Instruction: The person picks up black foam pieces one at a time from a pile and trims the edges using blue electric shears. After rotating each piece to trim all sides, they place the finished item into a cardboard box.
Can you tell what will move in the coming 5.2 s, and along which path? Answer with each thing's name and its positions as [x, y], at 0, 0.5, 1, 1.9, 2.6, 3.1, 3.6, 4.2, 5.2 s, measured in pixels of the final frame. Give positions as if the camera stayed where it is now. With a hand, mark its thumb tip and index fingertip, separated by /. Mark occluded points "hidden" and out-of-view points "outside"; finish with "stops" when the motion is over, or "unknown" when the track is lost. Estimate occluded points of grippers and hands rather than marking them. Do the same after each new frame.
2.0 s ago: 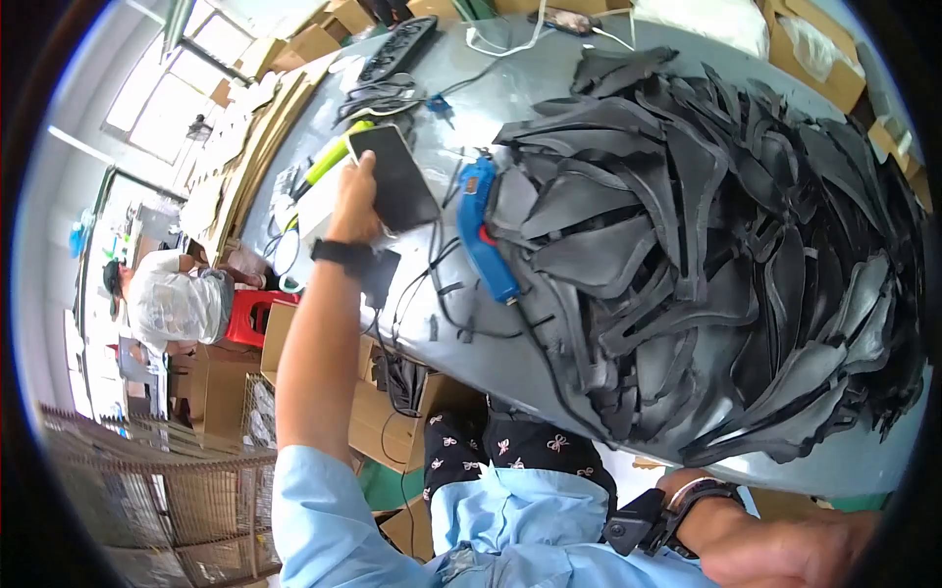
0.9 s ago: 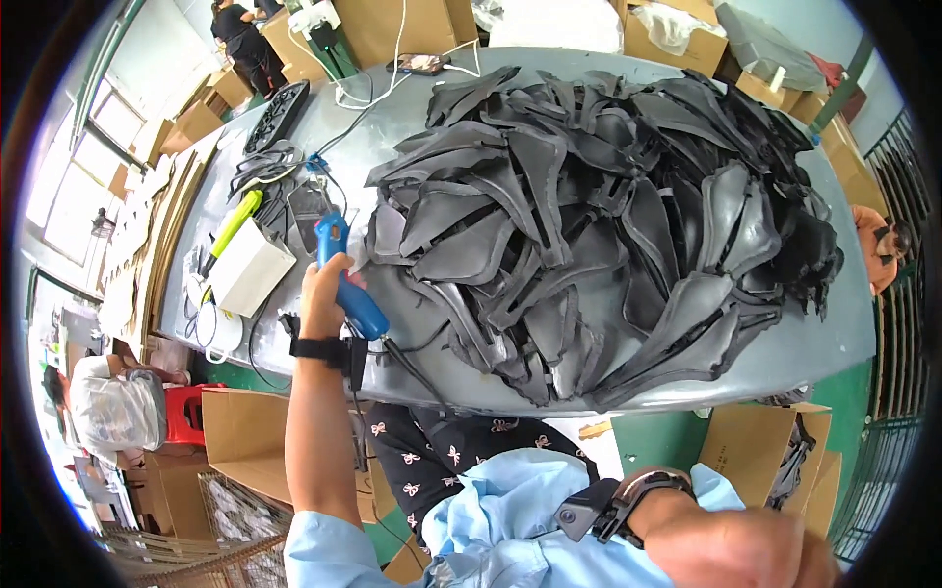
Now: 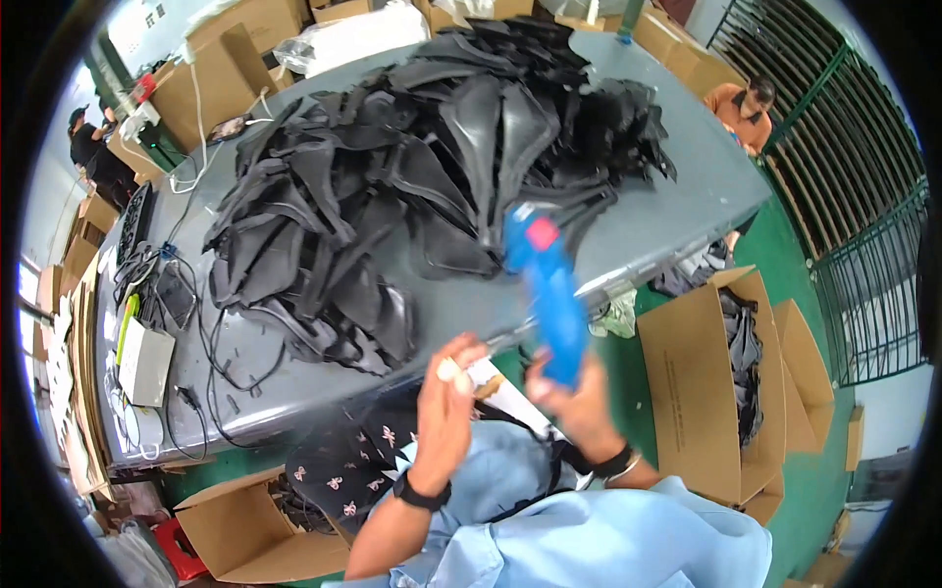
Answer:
blue electric shears: [549, 294] [470, 378] [591, 247] [402, 324] [277, 333] [283, 382] [331, 497] [335, 505] [211, 424]
black forked foam piece: [247, 203] [247, 203] [247, 203] [197, 185] [307, 479] [279, 501] [258, 500] [254, 489] [269, 533]
left hand: [458, 378]/[465, 358] [444, 365]/[448, 357] [205, 293]/[215, 292] [197, 208]/[195, 213] [263, 519]/[286, 484] [268, 553]/[272, 500] [281, 572]/[264, 501] [297, 569]/[266, 502] [264, 544]/[252, 493]
right hand: [531, 394]/[535, 356] [513, 441]/[509, 410] [550, 342]/[557, 307] [399, 390]/[409, 380] [301, 421]/[298, 391] [321, 455]/[302, 407] [359, 534]/[328, 496] [369, 548]/[333, 501] [240, 503]/[222, 447]

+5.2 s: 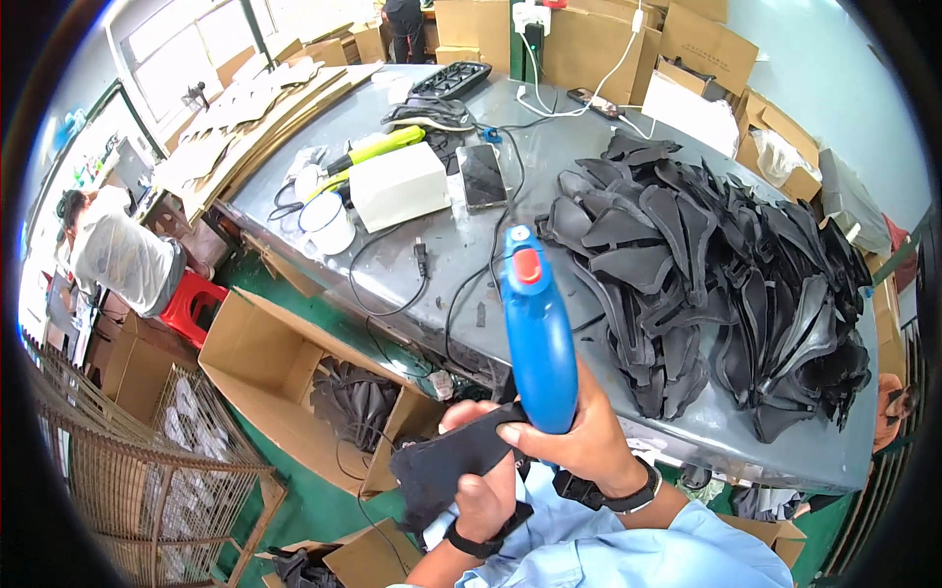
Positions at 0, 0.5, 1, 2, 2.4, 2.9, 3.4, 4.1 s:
blue electric shears: [537, 331] [509, 455] [504, 459] [518, 466] [512, 471] [516, 468] [509, 476] [510, 425]
black forked foam piece: [449, 460] [365, 443] [367, 454] [358, 462] [358, 473] [332, 459] [354, 395] [416, 432]
left hand: [462, 476]/[488, 417] [342, 454]/[359, 387] [356, 446]/[380, 392] [397, 445]/[382, 396] [420, 436]/[409, 407] [441, 435]/[430, 401] [451, 447]/[458, 417] [506, 497]/[509, 443]
right hand: [508, 427]/[526, 360] [512, 527]/[535, 459] [512, 526]/[527, 461] [535, 510]/[543, 465] [532, 520]/[534, 469] [533, 525]/[537, 469] [536, 526]/[536, 476] [516, 491]/[534, 435]

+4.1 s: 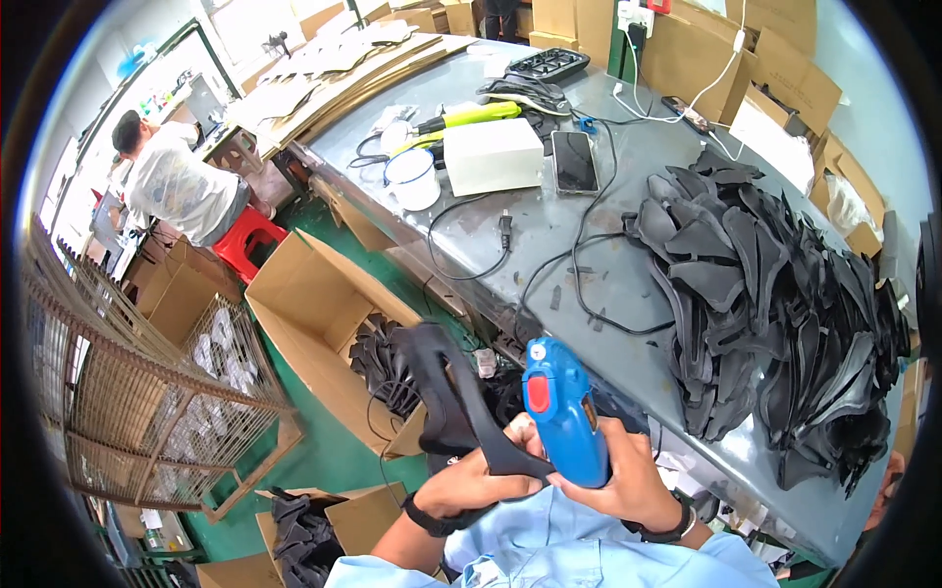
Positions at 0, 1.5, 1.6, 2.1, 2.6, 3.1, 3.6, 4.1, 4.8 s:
blue electric shears: [562, 413] [555, 470] [551, 473] [533, 482] [541, 460] [536, 459] [532, 454] [533, 468] [630, 347]
black forked foam piece: [464, 404] [367, 417] [360, 410] [379, 399] [427, 395] [439, 420] [438, 421] [458, 426] [522, 421]
left hand: [538, 486]/[552, 432] [467, 431]/[481, 407] [470, 432]/[484, 410] [503, 448]/[526, 421] [407, 379]/[387, 340] [442, 411]/[416, 372] [460, 412]/[440, 372] [484, 438]/[494, 394] [540, 511]/[557, 424]
right hand: [552, 481]/[583, 427] [571, 517]/[580, 473] [572, 519]/[579, 477] [558, 530]/[561, 483] [550, 516]/[562, 466] [543, 525]/[554, 470] [547, 508]/[558, 461] [550, 523]/[556, 474] [586, 427]/[608, 387]

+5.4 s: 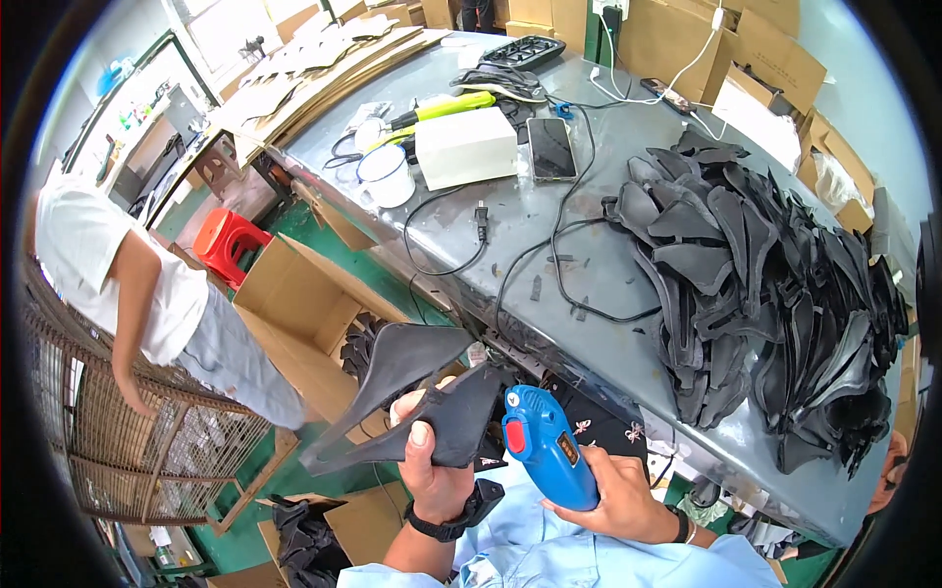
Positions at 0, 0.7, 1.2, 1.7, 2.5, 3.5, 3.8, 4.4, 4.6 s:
blue electric shears: [548, 447] [541, 452] [567, 431] [579, 423] [719, 409] [540, 444] [527, 451] [550, 426] [594, 340]
black forked foam piece: [419, 397] [370, 378] [347, 364] hidden hidden hidden hidden hidden hidden
black forked foam piece: [740, 235] [740, 235] [740, 235] [740, 235] [755, 242] [482, 358] [472, 357] [505, 375] [521, 435]
left hand: [413, 432]/[418, 390] [452, 415]/[445, 387] [344, 365]/[346, 364] [514, 307]/[520, 308] [741, 275]/[734, 273] [426, 442]/[460, 370] [442, 458]/[482, 374] [452, 448]/[465, 402] [474, 447]/[497, 412]
right hand: [545, 509]/[570, 451] [558, 494]/[568, 455] [563, 481]/[585, 439] [566, 474]/[597, 433] [672, 444]/[697, 425] [533, 507]/[566, 451] [520, 519]/[554, 458] [539, 498]/[575, 433] [555, 438]/[589, 369]

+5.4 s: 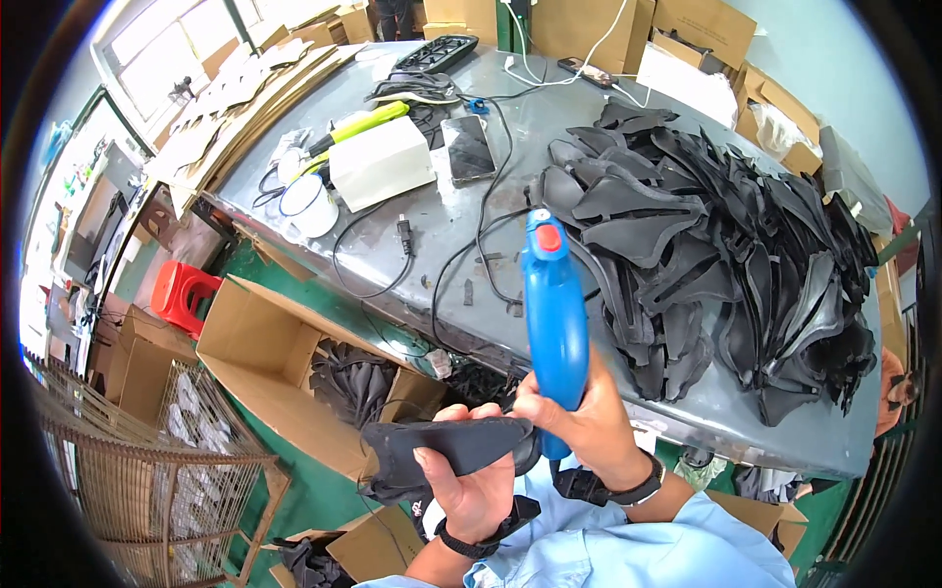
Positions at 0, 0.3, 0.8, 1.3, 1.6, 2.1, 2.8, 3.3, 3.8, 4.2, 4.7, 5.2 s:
blue electric shears: [555, 316] [584, 314] [498, 434] [483, 458] [489, 450] [492, 450] [489, 451] [487, 462] [486, 463] [496, 416] [498, 442] [499, 450]
black forked foam piece: [442, 448] [429, 463] [338, 456] [331, 469] [320, 451] [309, 448] [296, 445] [309, 370] [375, 414] [391, 421] [361, 462] [350, 469]
left hand: [401, 461]/[451, 410] [429, 463]/[456, 403] [322, 464]/[346, 389] [328, 487]/[330, 405] [329, 438]/[357, 386] [338, 436]/[335, 391] [390, 412]/[382, 382] [416, 427]/[426, 393] [468, 418]/[463, 390] [476, 469]/[480, 411] [358, 412]/[344, 383] [407, 414]/[394, 382]
right hand: [519, 403]/[538, 352] [510, 401]/[557, 350] [498, 507]/[525, 434] [487, 527]/[512, 457] [495, 512]/[519, 450] [507, 508]/[520, 450] [505, 523]/[514, 454] [513, 518]/[515, 463] [509, 550]/[507, 475] [499, 497]/[514, 430] [516, 511]/[525, 447] [522, 515]/[524, 453]

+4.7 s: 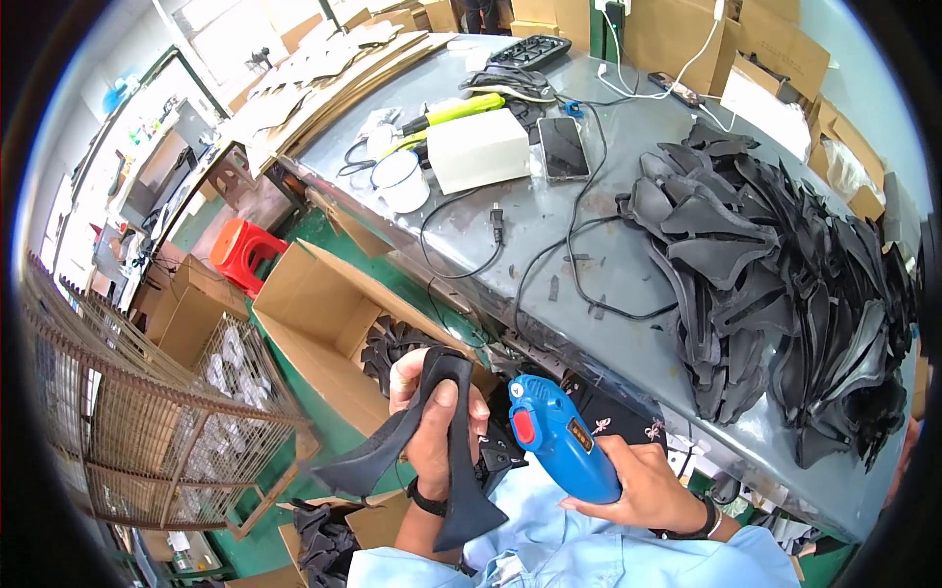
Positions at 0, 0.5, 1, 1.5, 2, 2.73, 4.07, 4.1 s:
blue electric shears: [562, 438] [564, 446] [562, 457] [541, 465] [549, 450] [547, 450] [612, 359] [607, 369]
black forked foam piece: [434, 438] [420, 444] [355, 394] [375, 371] [423, 381] [449, 419] [514, 407] [497, 404]
left hand: [440, 387]/[428, 357] [488, 397]/[481, 364] [478, 414]/[488, 394] [510, 429]/[523, 403] [393, 368]/[384, 335] [453, 411]/[445, 375] [499, 424]/[508, 388] [484, 414]/[493, 384]
right hand: [564, 509]/[587, 446] [572, 513]/[587, 452] [584, 505]/[591, 460] [568, 516]/[573, 468] [564, 504]/[575, 452] [555, 514]/[574, 460] [577, 443]/[610, 391] [575, 449]/[609, 399]

